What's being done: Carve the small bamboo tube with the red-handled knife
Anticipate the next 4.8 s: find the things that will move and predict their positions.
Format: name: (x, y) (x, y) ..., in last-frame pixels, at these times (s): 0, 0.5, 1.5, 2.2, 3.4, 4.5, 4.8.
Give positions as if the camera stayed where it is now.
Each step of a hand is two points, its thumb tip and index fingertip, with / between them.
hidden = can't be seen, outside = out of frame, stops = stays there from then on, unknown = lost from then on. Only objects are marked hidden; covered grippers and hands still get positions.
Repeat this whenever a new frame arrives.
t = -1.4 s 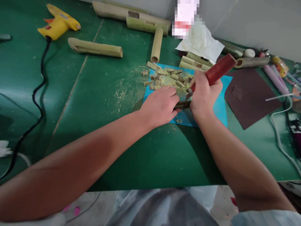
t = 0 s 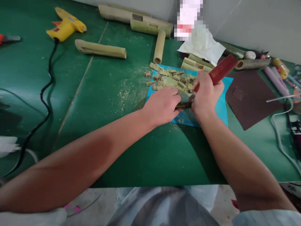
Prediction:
red-handled carving knife: (214, 77) (213, 77) (215, 75) (210, 75) (221, 84) (215, 82) (206, 77)
right hand: (196, 73)/(198, 86) (197, 69)/(200, 84) (198, 71)/(200, 85) (193, 69)/(196, 83) (203, 72)/(201, 88) (195, 71)/(198, 88) (187, 70)/(193, 85)

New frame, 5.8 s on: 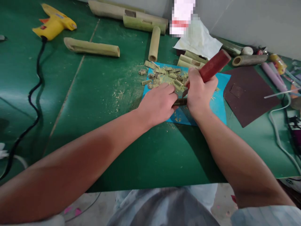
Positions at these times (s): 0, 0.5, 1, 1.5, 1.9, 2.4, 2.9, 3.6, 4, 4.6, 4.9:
red-handled carving knife: (207, 73) (211, 74) (208, 72) (208, 74) (211, 65) (187, 59) (177, 74) (175, 88) (174, 90) (175, 90) (182, 85)
small dark green bamboo tube: (176, 102) (176, 102) (176, 101) (176, 102) (179, 106) (179, 106) (180, 109) (181, 108) (182, 107) (179, 108) (179, 107)
left hand: (175, 104)/(172, 103) (175, 103)/(171, 103) (176, 104)/(172, 103) (175, 105)/(172, 101) (193, 98)/(187, 90) (205, 70)/(190, 65) (198, 71)/(186, 77) (191, 91)/(184, 97) (193, 91)/(184, 100) (195, 91)/(182, 100) (207, 84)/(185, 96)
right hand: (188, 65)/(192, 81) (199, 59)/(195, 80) (191, 64)/(194, 80) (196, 60)/(196, 82) (198, 57)/(193, 56) (202, 87)/(195, 73) (179, 114)/(179, 112) (180, 113)/(186, 114) (180, 112)/(186, 113) (177, 114)/(181, 113) (178, 111)/(180, 113)

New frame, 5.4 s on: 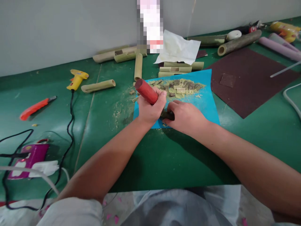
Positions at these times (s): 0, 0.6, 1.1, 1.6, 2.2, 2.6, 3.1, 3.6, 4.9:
red-handled carving knife: (150, 95) (155, 95) (145, 92) (145, 95) (147, 94) (146, 95) (150, 89) (146, 93) (147, 93)
left hand: (167, 90)/(162, 102) (169, 94)/(164, 102) (160, 91)/(155, 102) (162, 86)/(157, 101) (161, 90)/(155, 103) (162, 88)/(157, 102) (164, 91)/(155, 103) (162, 87)/(157, 100) (164, 88)/(158, 102)
right hand: (166, 118)/(169, 114) (165, 120)/(166, 117) (163, 119)/(166, 119) (164, 119)/(164, 117) stops

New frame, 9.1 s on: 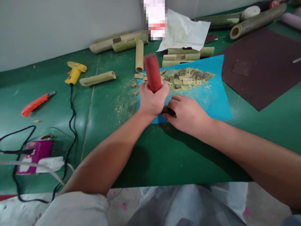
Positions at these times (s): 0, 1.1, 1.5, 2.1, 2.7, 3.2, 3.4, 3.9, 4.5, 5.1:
red-handled carving knife: (155, 80) (153, 85) (146, 82) (147, 84) (148, 83) (147, 83) (148, 82) (143, 78) (143, 107) (142, 118)
small dark green bamboo tube: (165, 110) (167, 108) (167, 107) (168, 106) (167, 107) (166, 107) (167, 108) (165, 108) (165, 120) (169, 116)
left hand: (168, 83)/(160, 95) (172, 82)/(163, 95) (166, 76)/(158, 95) (167, 77)/(161, 94) (170, 77)/(162, 95) (168, 77)/(161, 93) (171, 78)/(163, 94) (169, 72)/(159, 93) (170, 102)/(166, 105) (170, 116)/(169, 113)
right hand: (166, 113)/(168, 114) (167, 112)/(170, 111) (168, 111)/(171, 111) (168, 111)/(172, 111) (166, 112)/(171, 111) (168, 112)/(171, 112) (168, 112)/(172, 112) (169, 112)/(171, 112) (182, 114)/(174, 114) (178, 115)/(172, 114)

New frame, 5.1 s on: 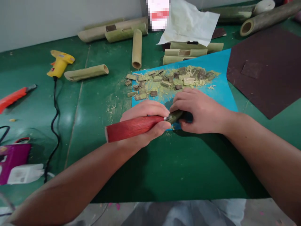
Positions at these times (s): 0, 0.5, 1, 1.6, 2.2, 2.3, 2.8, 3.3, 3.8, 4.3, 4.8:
red-handled carving knife: (139, 126) (138, 125) (140, 129) (129, 127) (141, 125) (140, 125) (132, 133) (124, 128) (139, 121) (139, 126) (130, 124)
left hand: (173, 125)/(171, 120) (174, 124)/(172, 119) (172, 119)/(172, 125) (161, 116)/(161, 123) (172, 120)/(169, 122) (170, 117)/(169, 122) (162, 120)/(160, 129) (157, 118)/(156, 126) (173, 119)/(169, 120) (169, 117)/(169, 125) (165, 116)/(164, 120)
right hand: (180, 120)/(173, 118) (172, 123)/(172, 119) stops

